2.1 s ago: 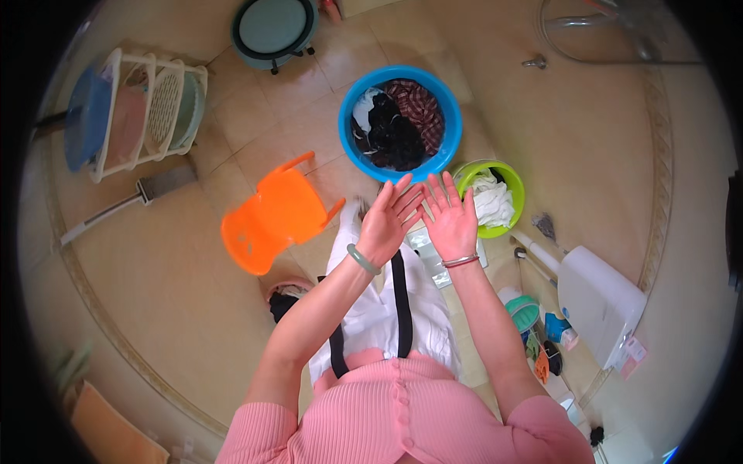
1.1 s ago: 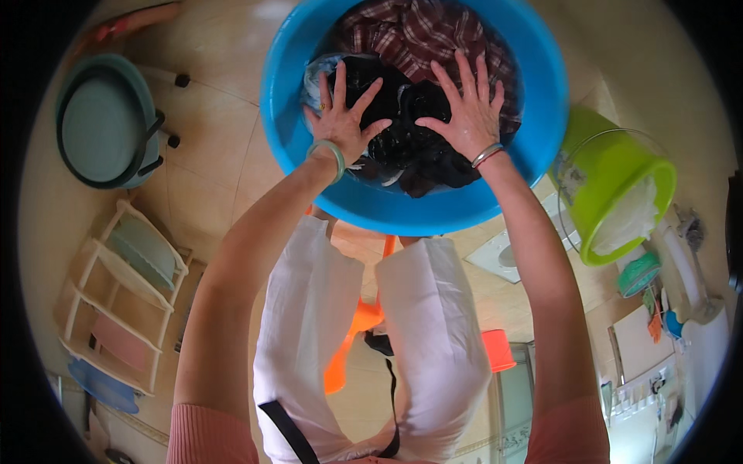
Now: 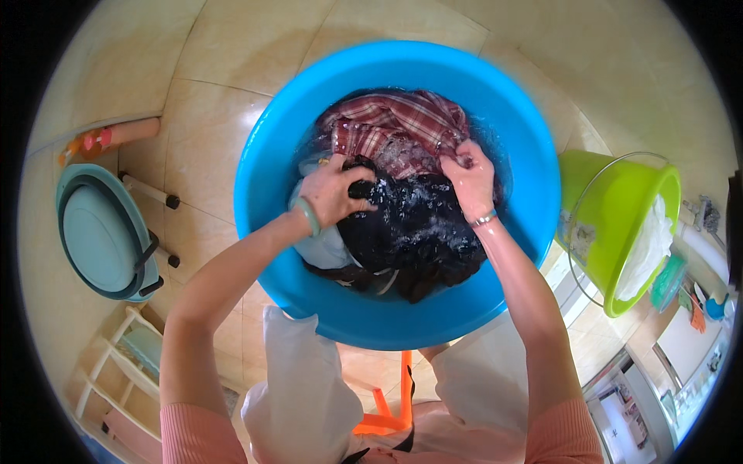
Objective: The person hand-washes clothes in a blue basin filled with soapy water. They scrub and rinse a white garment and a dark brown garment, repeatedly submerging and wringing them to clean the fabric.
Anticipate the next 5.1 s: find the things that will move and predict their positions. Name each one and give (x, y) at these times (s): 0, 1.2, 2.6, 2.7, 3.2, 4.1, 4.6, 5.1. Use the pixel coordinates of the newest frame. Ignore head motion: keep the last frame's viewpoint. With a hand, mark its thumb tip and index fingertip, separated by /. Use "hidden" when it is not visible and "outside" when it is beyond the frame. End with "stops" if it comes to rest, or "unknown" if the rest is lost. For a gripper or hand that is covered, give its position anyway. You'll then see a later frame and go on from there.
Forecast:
white garment with blue print: (318, 232) (318, 232) (316, 237) (316, 237) (331, 178) (331, 187) (341, 200) outside
maroon plaid garment: (395, 130) (394, 223) (419, 213) (421, 216) (386, 267) (374, 270) (368, 277) (363, 282)
dark brown garment: (430, 276) (430, 276) hidden hidden (473, 232) (453, 242) (451, 263) (449, 262)
black garment: (406, 220) (354, 271) stops
left hand: (366, 206)/(368, 179) (381, 175)/(378, 158) (367, 217)/(373, 163) (366, 225)/(375, 169) (318, 241)/(350, 233) (361, 248)/(373, 232) (327, 232)/(332, 206) outside
right hand: (441, 158)/(452, 158) (419, 223)/(425, 193) (440, 236)/(428, 219) (445, 243)/(433, 224) (432, 287)/(428, 272) (396, 283)/(383, 271) (395, 246)/(399, 208) (345, 224)/(362, 175)

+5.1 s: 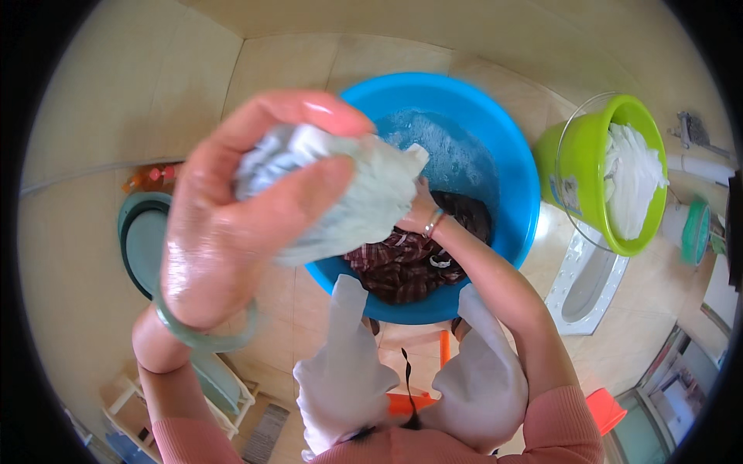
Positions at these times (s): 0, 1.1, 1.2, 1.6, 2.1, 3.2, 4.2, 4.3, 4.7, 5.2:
white garment with blue print: (337, 191) (423, 175) (425, 169) (405, 162) (393, 183) (401, 161) (381, 156) (394, 168) (390, 152) (392, 163)
left hand: (338, 169)/(338, 124) (357, 169)/(358, 155) (364, 154)/(363, 135) (402, 170)/(398, 130) (369, 134)/(390, 130) (383, 157)/(375, 146) (366, 133)/(380, 138) (376, 137)/(388, 143) (370, 145)/(378, 138) (387, 140)/(401, 136)
right hand: (371, 210)/(380, 176) (451, 160)/(457, 142) (462, 152)/(470, 134) (438, 178)/(432, 148) (376, 227)/(370, 220) (429, 168)/(442, 148) (365, 182)/(372, 175) (401, 154)/(405, 152) (426, 164)/(440, 150) (364, 216)/(363, 213)

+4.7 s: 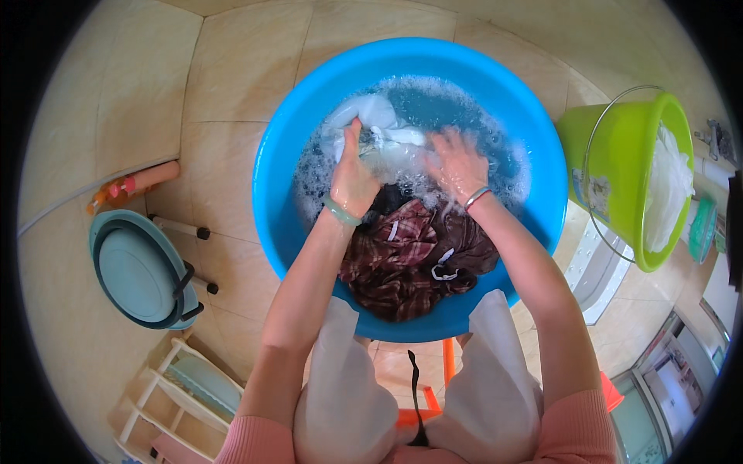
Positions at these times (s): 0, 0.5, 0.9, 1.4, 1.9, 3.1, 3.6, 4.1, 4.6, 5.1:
white garment with blue print: (381, 133) (385, 152) (389, 139) (405, 136) (400, 148) (421, 130) (402, 176) (413, 172) (416, 148) (400, 141)
left hand: (356, 131)/(366, 119) (380, 128)/(397, 120) (364, 128)/(387, 135) (369, 133)/(372, 121) (375, 126)/(395, 122) (390, 135)/(376, 129) (383, 121)/(404, 128) (428, 162)/(430, 176) (357, 190)/(364, 182) (384, 129)/(373, 117)
right hand: (426, 151)/(443, 132) (352, 237)/(351, 234) (325, 209)/(336, 204) (437, 140)/(452, 127) (355, 229)/(360, 211) (440, 146)/(449, 136) (317, 259)/(327, 252) (427, 160)/(431, 147) (477, 145)/(477, 124) (444, 151)/(448, 123)

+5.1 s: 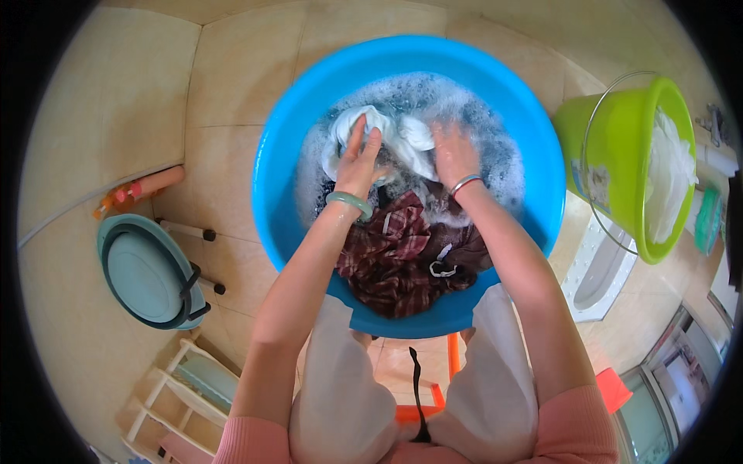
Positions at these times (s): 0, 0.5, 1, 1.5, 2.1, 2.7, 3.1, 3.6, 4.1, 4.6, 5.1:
white garment with blue print: (392, 139) (366, 159) (376, 165) (388, 129) (389, 137) (405, 162) (415, 154) (393, 128) (374, 138) (387, 144) (390, 152)
left hand: (374, 129)/(365, 118) (342, 113)/(380, 117) (342, 124)/(374, 119) (356, 139)/(346, 128) (356, 138)/(376, 133) (344, 198)/(360, 150) (322, 148)/(332, 121) (335, 178)/(355, 166) (395, 160)/(395, 143) (374, 131)/(396, 130) (386, 140)/(394, 139)
right hand: (438, 148)/(440, 119) (335, 241)/(337, 222) (371, 130)/(376, 131) (441, 145)/(446, 131) (340, 186)/(343, 183) (472, 153)/(467, 129) (497, 157)/(509, 151) (448, 144)/(457, 133) (429, 155)/(432, 131) (342, 248)/(350, 242) (427, 136)/(431, 141)

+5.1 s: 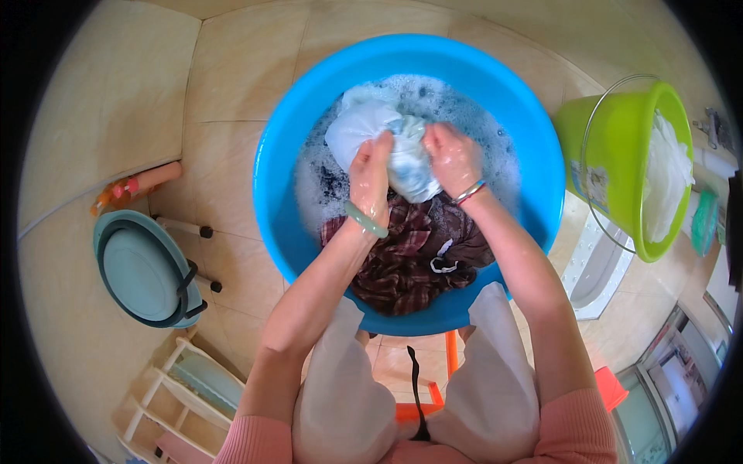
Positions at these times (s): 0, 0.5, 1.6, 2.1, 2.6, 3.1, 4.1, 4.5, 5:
white garment with blue print: (392, 148) (381, 137) (413, 173) (406, 152) (410, 145) (437, 204) (457, 201) (453, 201) (457, 212)
left hand: (390, 136)/(397, 136) (370, 166)/(371, 152) (407, 158)/(404, 180) (363, 126)/(352, 97) (386, 124)/(374, 103) (411, 172)/(425, 155) (416, 173)/(435, 183) (424, 170)/(436, 181) (423, 174)/(432, 180)
right hand: (429, 134)/(433, 139) (411, 143)/(418, 121) (417, 122)/(407, 124) (451, 166)/(459, 155) (443, 140)/(448, 122) (436, 273)/(414, 256) (409, 229)/(417, 222) (438, 157)/(445, 157) (419, 158)/(426, 158)

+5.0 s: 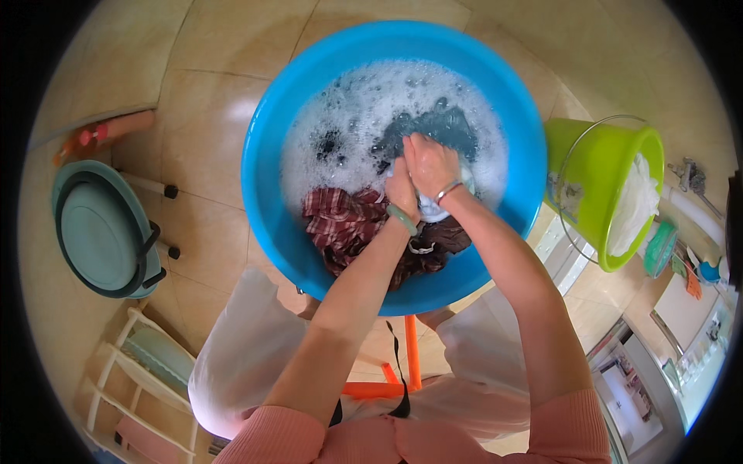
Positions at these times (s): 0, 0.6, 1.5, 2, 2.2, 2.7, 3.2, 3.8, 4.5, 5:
white garment with blue print: (434, 200) (417, 183) (431, 200) (428, 203) (430, 201) (434, 169) (413, 194) (440, 168) (429, 147) (411, 150)
left hand: (405, 158)/(411, 165) (403, 151)/(410, 150) (411, 162)/(413, 173) (401, 153)/(413, 169) (411, 164)/(402, 167) (393, 151)/(406, 156) (392, 153)/(410, 157) (406, 120)/(390, 128) (330, 105)/(324, 81) (378, 116)/(377, 131)
right hand: (407, 143)/(412, 144) (407, 210)/(408, 193) (412, 173)/(421, 165) (411, 176)/(422, 171) (398, 168)/(410, 166) (456, 116)/(456, 116) (391, 183)/(401, 179) (494, 144)/(486, 156) (511, 161)/(490, 164) (468, 150)/(472, 135)

